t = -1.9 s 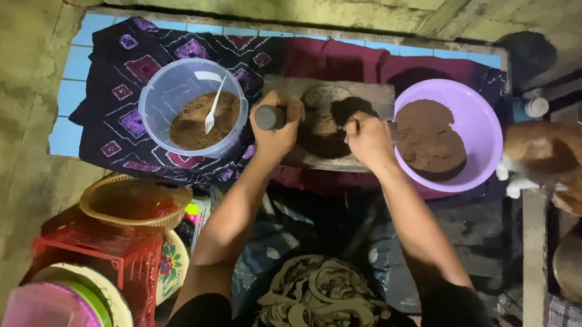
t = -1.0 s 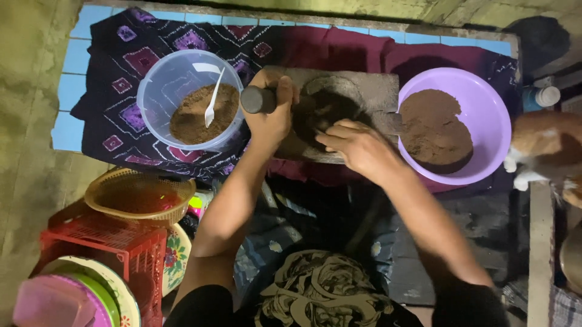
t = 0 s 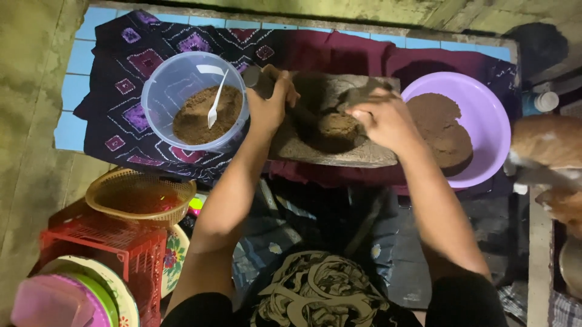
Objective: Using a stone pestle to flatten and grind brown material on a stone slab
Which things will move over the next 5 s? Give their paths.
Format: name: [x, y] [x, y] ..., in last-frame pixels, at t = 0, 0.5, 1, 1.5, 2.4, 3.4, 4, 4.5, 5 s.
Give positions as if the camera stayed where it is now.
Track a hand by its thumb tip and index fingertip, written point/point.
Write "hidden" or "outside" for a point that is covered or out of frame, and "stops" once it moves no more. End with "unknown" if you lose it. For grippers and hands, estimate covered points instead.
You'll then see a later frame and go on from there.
dark stone pestle: [267, 89] [272, 99] [272, 96] [270, 97] [271, 99] [281, 103] [307, 79] [296, 99] [273, 90]
metal spoon: [342, 109] [346, 119] [345, 135] [347, 130] [337, 142] [362, 112] [362, 112] [365, 135] [361, 126]
left hand: [287, 73]/[288, 88] [290, 79]/[294, 97] [289, 77]/[293, 94] [286, 77]/[291, 93] [300, 77]/[296, 97] [306, 84]/[301, 102] [327, 63]/[319, 76] [321, 79]/[312, 92] [299, 72]/[292, 83]
right hand: [351, 111]/[351, 115] [353, 123]/[354, 130] [358, 137]/[354, 140] [358, 135]/[355, 137] [341, 145]/[339, 147] [369, 114]/[367, 116] [379, 116]/[374, 114] [372, 128]/[376, 134] [369, 123]/[375, 124]

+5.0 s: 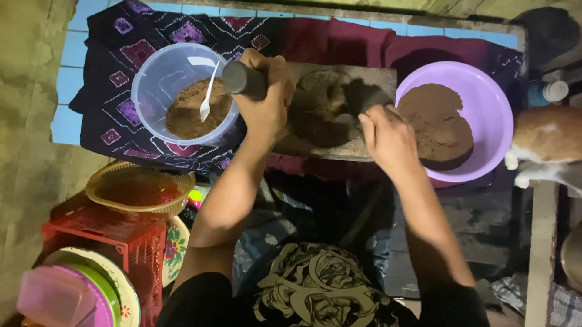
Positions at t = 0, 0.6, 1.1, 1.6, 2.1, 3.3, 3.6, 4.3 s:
dark stone pestle: [256, 85] [286, 97] [285, 99] [282, 113] [281, 106] [285, 86] [279, 90] [308, 76]
left hand: [282, 67]/[275, 79] [310, 78]/[306, 97] [316, 74]/[309, 104] [312, 93]/[300, 116] [301, 90]/[295, 107] [301, 69]/[297, 87] [305, 68]/[295, 85] [330, 63]/[329, 76]
right hand: [361, 117]/[368, 118] [366, 118]/[362, 117] [367, 115]/[363, 118] [367, 115]/[365, 118] [367, 115]/[364, 117] [367, 114]/[364, 117] [369, 114]/[364, 117] [374, 116]/[367, 118]

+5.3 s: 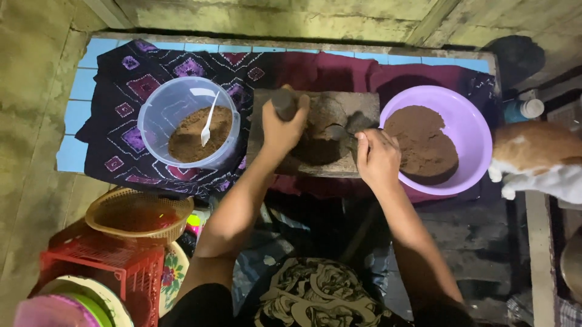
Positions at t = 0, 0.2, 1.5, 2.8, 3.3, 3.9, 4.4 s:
dark stone pestle: [286, 106] [278, 108] [290, 120] [274, 140] [304, 133] [277, 119] [277, 126]
left hand: [303, 100]/[303, 112] [299, 98]/[301, 109] [304, 102]/[304, 122] [300, 125]/[291, 145] [322, 127]/[318, 135] [301, 101]/[292, 125] [300, 112]/[290, 135]

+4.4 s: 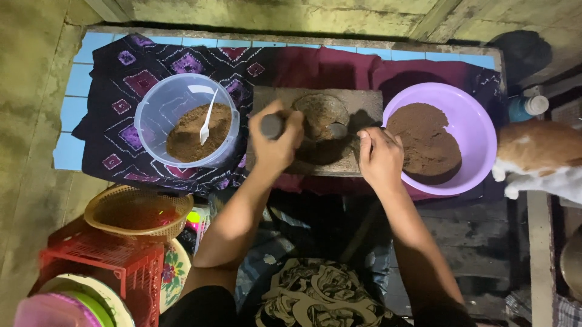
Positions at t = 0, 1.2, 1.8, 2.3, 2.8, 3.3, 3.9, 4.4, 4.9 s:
dark stone pestle: [277, 126] [297, 129] [292, 141] [277, 133] [303, 133] [302, 136] [293, 147] [283, 126] [276, 125]
metal spoon: [350, 133] [348, 122] stops
left hand: [301, 112]/[291, 136] [316, 111]/[311, 133] [314, 126]/[303, 148] [302, 115]/[292, 138] [321, 112]/[315, 132] [324, 117]/[313, 138] [318, 129]/[309, 148] [301, 109]/[299, 131] [297, 109]/[293, 129]

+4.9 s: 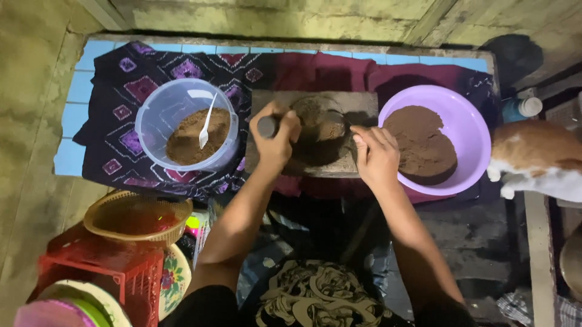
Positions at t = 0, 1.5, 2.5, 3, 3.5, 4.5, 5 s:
dark stone pestle: [273, 127] [266, 146] [254, 149] [248, 149] [245, 152] [247, 149] [245, 140]
metal spoon: [346, 124] [337, 130] [329, 129] [322, 137] [316, 144] [319, 138] [335, 127]
left hand: [293, 111]/[290, 131] [285, 126]/[280, 146] [273, 125]/[268, 150] [274, 130]/[266, 152] [269, 129]/[263, 154] [273, 127]/[265, 152] [273, 118]/[266, 144]
right hand: [356, 136]/[350, 129] [340, 129]/[343, 134] [332, 123]/[335, 136] [326, 139]/[326, 144] [319, 149]/[318, 152] [324, 144]/[326, 147] [344, 135]/[345, 137]

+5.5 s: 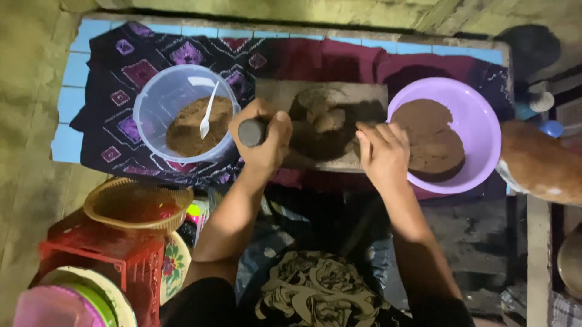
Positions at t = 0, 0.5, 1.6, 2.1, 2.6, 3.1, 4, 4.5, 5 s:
dark stone pestle: [257, 132] [281, 129] [315, 155] [307, 146] [292, 137] [283, 142] [278, 122] [286, 109] [276, 116]
left hand: [286, 111]/[274, 137] [308, 111]/[299, 136] [339, 142]/[331, 159] [328, 135]/[319, 150] [318, 126]/[308, 145] [310, 126]/[304, 145] [306, 102]/[298, 129] [313, 94]/[302, 118] [302, 104]/[294, 125]

